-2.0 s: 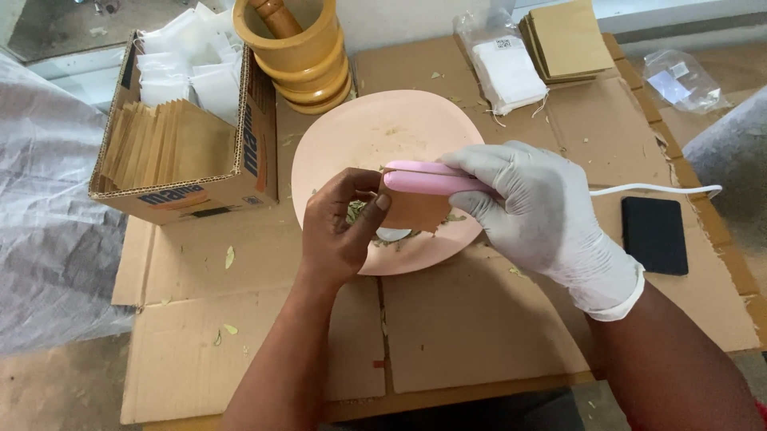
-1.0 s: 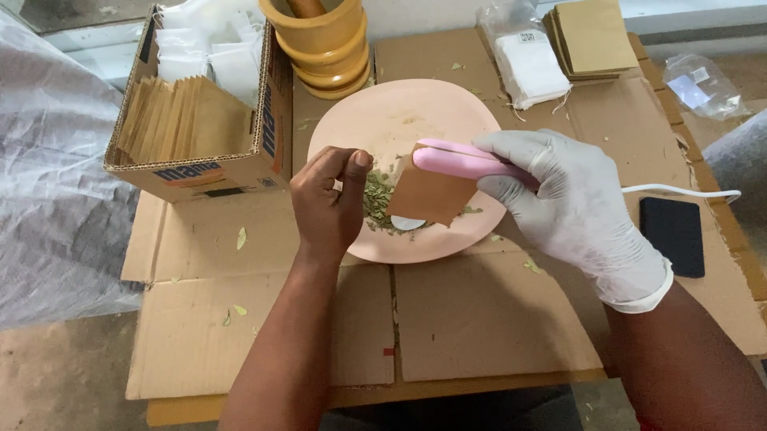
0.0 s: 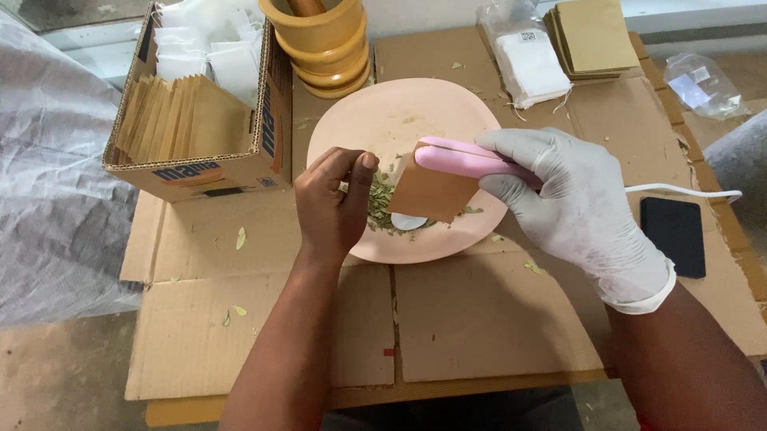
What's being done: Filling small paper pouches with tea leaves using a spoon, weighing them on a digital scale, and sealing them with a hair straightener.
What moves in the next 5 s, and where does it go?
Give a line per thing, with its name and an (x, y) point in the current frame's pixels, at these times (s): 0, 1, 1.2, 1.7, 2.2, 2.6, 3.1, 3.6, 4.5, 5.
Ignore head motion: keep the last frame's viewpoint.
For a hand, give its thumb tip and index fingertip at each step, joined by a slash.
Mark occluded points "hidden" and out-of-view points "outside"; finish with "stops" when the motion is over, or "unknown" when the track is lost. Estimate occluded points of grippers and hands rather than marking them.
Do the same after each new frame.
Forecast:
left hand: (368, 155)/(371, 175) (373, 156)/(372, 175) (375, 157)/(376, 173) (383, 164)/(385, 176) (398, 179)/(398, 183) stops

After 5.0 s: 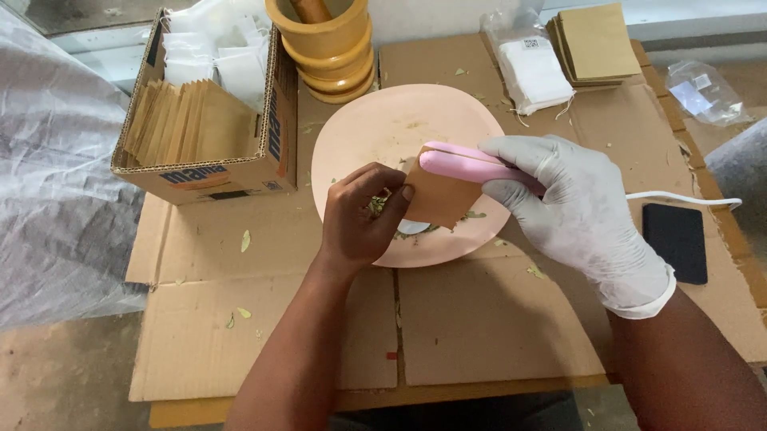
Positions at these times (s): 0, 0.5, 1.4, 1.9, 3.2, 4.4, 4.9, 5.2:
left hand: (406, 187)/(404, 190) (405, 187)/(405, 191) (407, 187)/(406, 192) (408, 188)/(407, 193) (412, 189)/(414, 187) (428, 199)/(423, 195) (426, 196)/(419, 203) (425, 196)/(421, 197)

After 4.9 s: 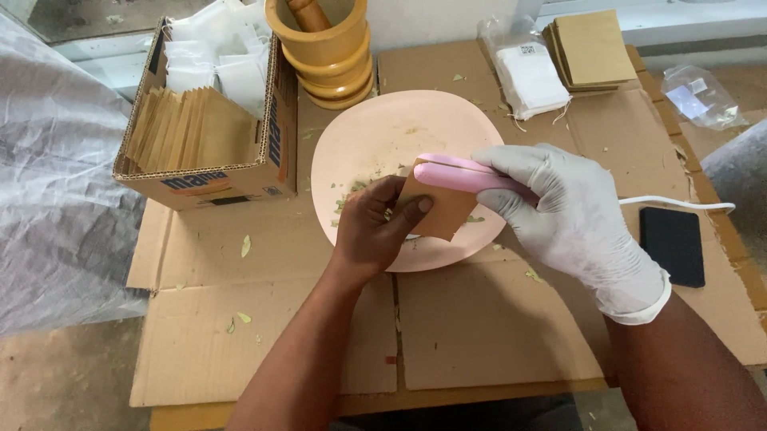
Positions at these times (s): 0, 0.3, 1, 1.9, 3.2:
pink hair straightener: (489, 177) (489, 177) (488, 178) (603, 114) (653, 157)
small brown paper pouch: (437, 204) (438, 203) (437, 205) (429, 193) (408, 178)
left hand: (425, 201)/(417, 208) (423, 202)/(419, 202) (425, 200)/(412, 212) (414, 192)/(406, 199) (392, 176)/(392, 177)
right hand: (485, 187)/(476, 158) (491, 193)/(477, 156) (492, 192)/(474, 156) (585, 132)/(588, 90) (510, 150)/(503, 117)

